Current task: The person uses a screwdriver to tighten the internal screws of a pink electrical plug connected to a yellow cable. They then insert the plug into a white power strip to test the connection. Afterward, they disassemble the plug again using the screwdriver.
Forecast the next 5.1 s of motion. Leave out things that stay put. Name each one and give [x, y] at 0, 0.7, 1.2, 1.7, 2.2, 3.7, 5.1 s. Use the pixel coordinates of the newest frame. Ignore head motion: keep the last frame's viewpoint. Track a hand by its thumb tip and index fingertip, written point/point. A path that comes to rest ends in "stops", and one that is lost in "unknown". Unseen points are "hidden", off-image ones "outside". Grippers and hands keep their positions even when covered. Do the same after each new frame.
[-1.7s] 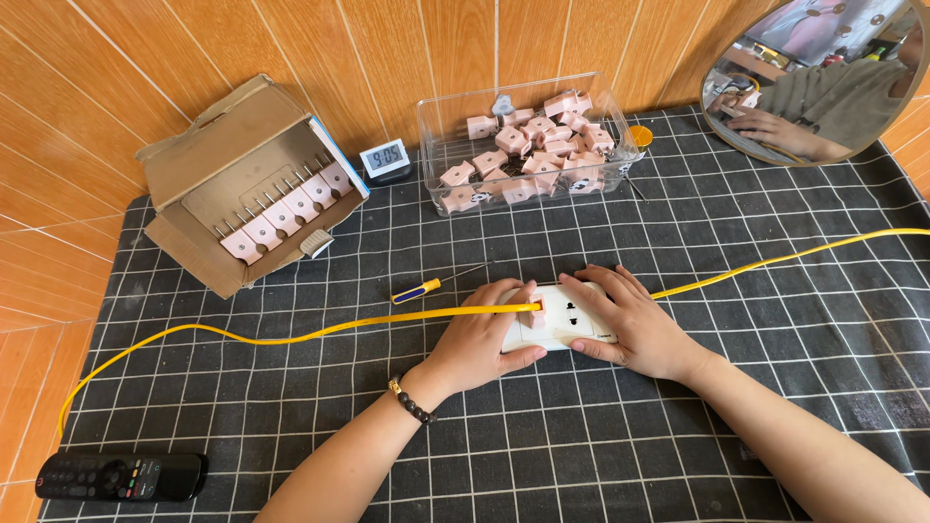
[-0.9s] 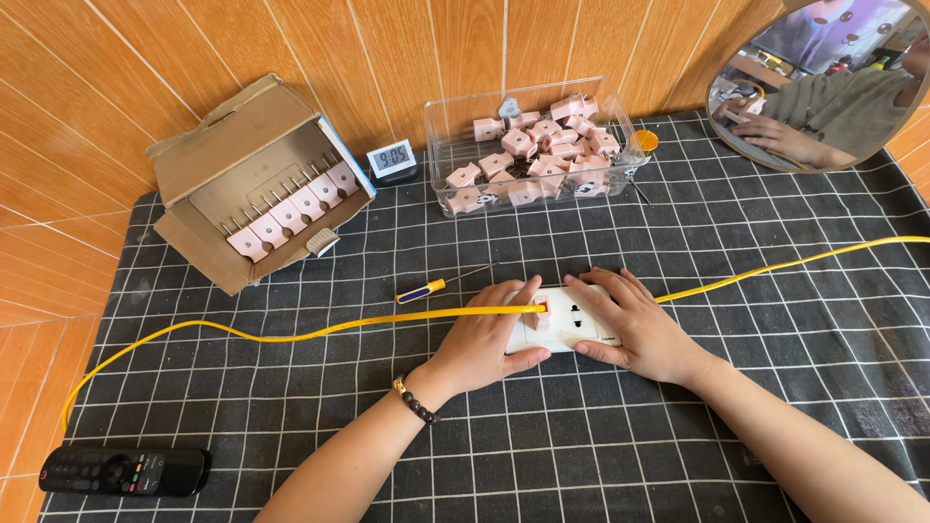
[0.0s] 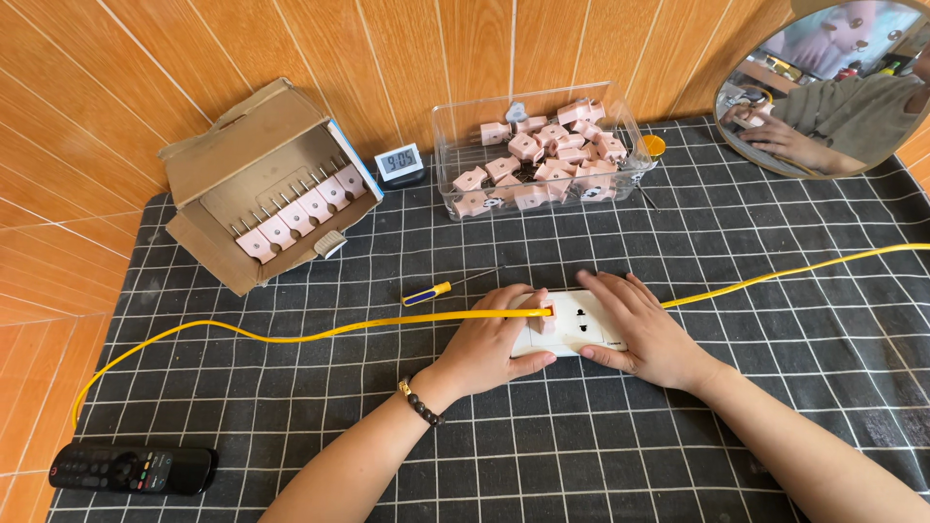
pink plug with yellow cable: [543, 315] [543, 315] [543, 315] [542, 312] [559, 303] [582, 314] [582, 314]
left hand: [552, 355]/[551, 288] [552, 354]/[548, 285] [552, 356]/[548, 285] [553, 331]/[550, 282] [574, 310]/[571, 292] [545, 359]/[541, 290] [543, 357]/[541, 287]

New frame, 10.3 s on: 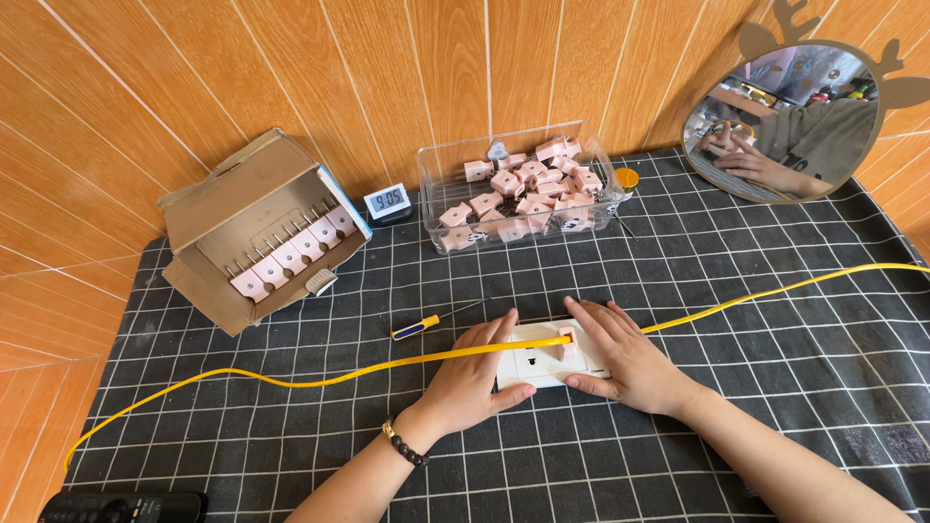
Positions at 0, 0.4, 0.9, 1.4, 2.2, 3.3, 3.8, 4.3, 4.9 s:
left hand: [532, 389]/[517, 315] [532, 389]/[519, 316] [531, 389]/[526, 319] [531, 390]/[532, 321] stops
right hand: [568, 382]/[566, 304] [568, 382]/[565, 306] [567, 382]/[561, 309] [565, 383]/[558, 316] stops

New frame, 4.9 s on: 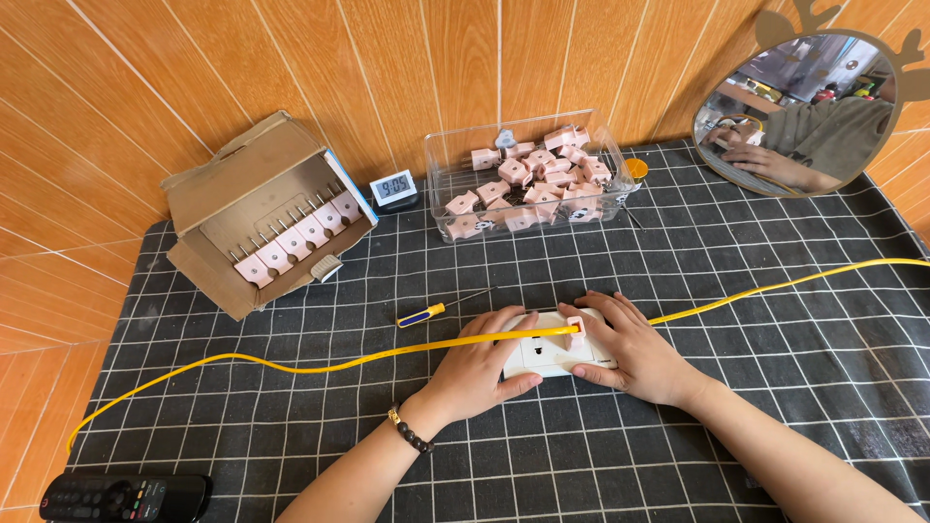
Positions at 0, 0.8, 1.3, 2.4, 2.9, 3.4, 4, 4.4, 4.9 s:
pink plug with yellow cable: [573, 333] [573, 333] [573, 333] [539, 330] [535, 337] stops
left hand: [536, 378]/[540, 313] [537, 377]/[540, 311] [537, 378]/[541, 310] [549, 343]/[547, 324] [542, 366]/[541, 315] stops

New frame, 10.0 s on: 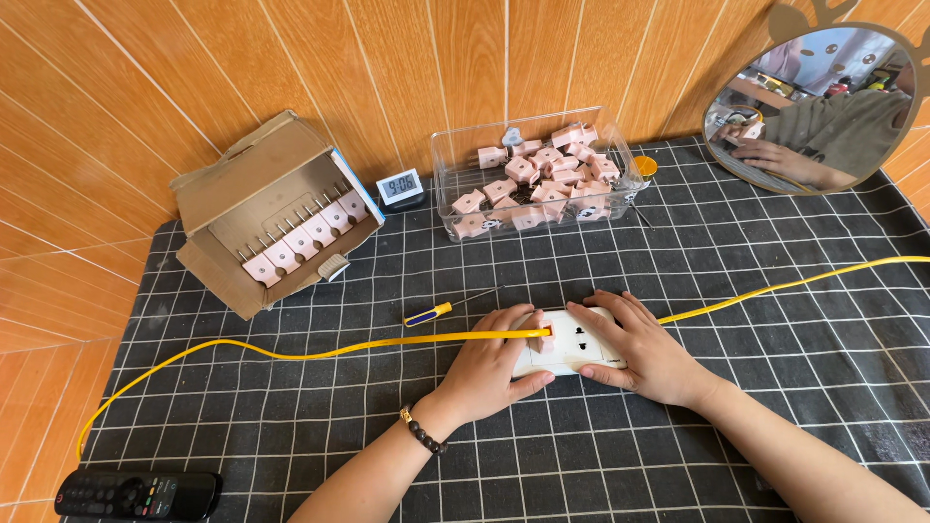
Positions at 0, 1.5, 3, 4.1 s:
pink plug with yellow cable: [542, 337] [528, 343] [564, 312] [590, 292]
white power strip: [571, 341] [568, 349] [744, 283] [744, 283]
yellow and blue screwdriver: [443, 308] [443, 308] [443, 308] [502, 316]
left hand: [549, 374]/[545, 312] [525, 350]/[529, 329] [526, 341]/[552, 342] [508, 319]/[492, 312]
right hand: [578, 370]/[571, 306] [569, 389]/[572, 309] [577, 318]/[559, 333] [606, 290]/[572, 278]

